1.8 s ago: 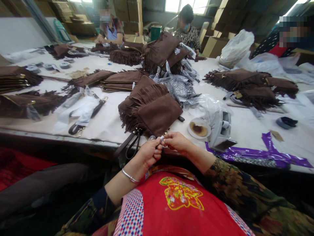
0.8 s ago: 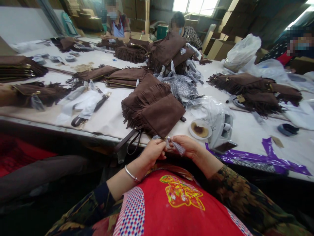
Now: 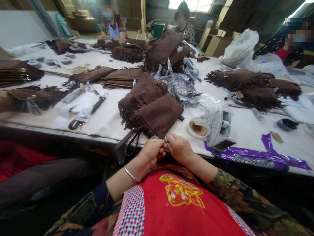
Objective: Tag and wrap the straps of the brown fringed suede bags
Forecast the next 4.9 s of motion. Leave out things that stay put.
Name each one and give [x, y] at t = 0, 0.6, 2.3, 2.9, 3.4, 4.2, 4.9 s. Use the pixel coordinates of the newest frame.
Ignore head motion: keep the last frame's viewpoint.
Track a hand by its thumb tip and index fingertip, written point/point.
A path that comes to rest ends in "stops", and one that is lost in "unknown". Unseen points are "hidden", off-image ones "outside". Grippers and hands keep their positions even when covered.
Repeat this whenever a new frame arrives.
brown fringed suede bag with wrist strap: [161, 115] [161, 114] [143, 96] [142, 97] [143, 98] [142, 99] [145, 99]
left hand: [167, 142]/[165, 145] [163, 144]/[165, 145] [143, 135]/[146, 131] [151, 126]/[150, 127] [152, 120]/[148, 124] [137, 134]/[132, 134] [157, 130]/[160, 132]
right hand: [168, 142]/[168, 144] [167, 143]/[167, 143] [186, 110]/[184, 107] [163, 146]/[165, 146] [169, 143]/[169, 140] [162, 118]/[163, 120] [161, 147]/[162, 154]

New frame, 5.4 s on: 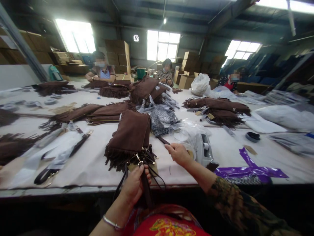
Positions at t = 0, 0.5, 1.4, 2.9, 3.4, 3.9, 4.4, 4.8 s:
clear plastic strap sleeve: hidden hidden hidden [141, 162] [157, 169] [169, 190] [163, 182] [162, 184]
left hand: [145, 166]/[147, 167] [141, 165]/[144, 166] [143, 166]/[144, 167] [146, 170]/[144, 174] [140, 170]/[144, 172] [144, 169]/[147, 167] [141, 156]/[141, 155] [142, 158]/[142, 156]
right hand: [165, 145]/[169, 154] [164, 127]/[164, 127] [167, 127]/[169, 129] [152, 155]/[158, 160] [155, 167]/[159, 170] [163, 176]/[165, 179] [160, 179]/[163, 181] [160, 180]/[162, 182]

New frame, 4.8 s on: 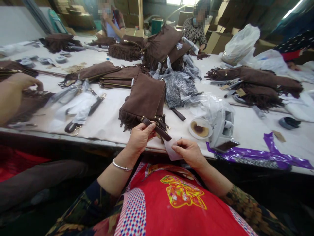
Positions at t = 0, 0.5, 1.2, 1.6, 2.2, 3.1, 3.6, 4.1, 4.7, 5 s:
clear plastic strap sleeve: [173, 150] [171, 152] [175, 160] [173, 154] [167, 146] [154, 149] [145, 150] [138, 158] [138, 157] [141, 156]
left hand: [156, 124]/[155, 123] [158, 129]/[157, 127] [149, 124]/[153, 128] [151, 120]/[151, 123] [148, 122]/[152, 126] [148, 124]/[148, 127] [146, 120]/[146, 124] [147, 130]/[150, 136] [143, 127]/[151, 136] [149, 132]/[149, 136]
right hand: [172, 147]/[173, 148] [167, 147]/[168, 145] [167, 147]/[170, 149] [162, 139]/[165, 141] [149, 120]/[153, 123] [150, 126]/[152, 122] [149, 121]/[150, 123] [148, 119]/[154, 121] [152, 122]/[152, 123] [155, 121]/[152, 118]

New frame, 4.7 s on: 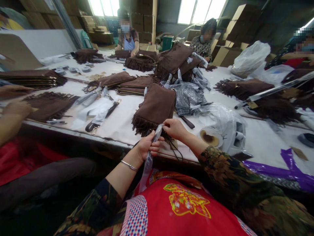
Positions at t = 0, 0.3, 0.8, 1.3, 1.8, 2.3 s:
clear plastic strap sleeve: [149, 159] [152, 159] [150, 164] [151, 162] [153, 162] [159, 155]
left hand: [155, 131]/[163, 139] [161, 136]/[160, 140] [160, 138]/[160, 141] [162, 137]/[160, 141] [161, 136]/[160, 140] [166, 136]/[163, 140]
right hand: [164, 127]/[163, 128] [167, 126]/[163, 123] [162, 133]/[160, 133] [162, 133]/[160, 136] [171, 138]/[165, 132] [251, 144]/[246, 148]

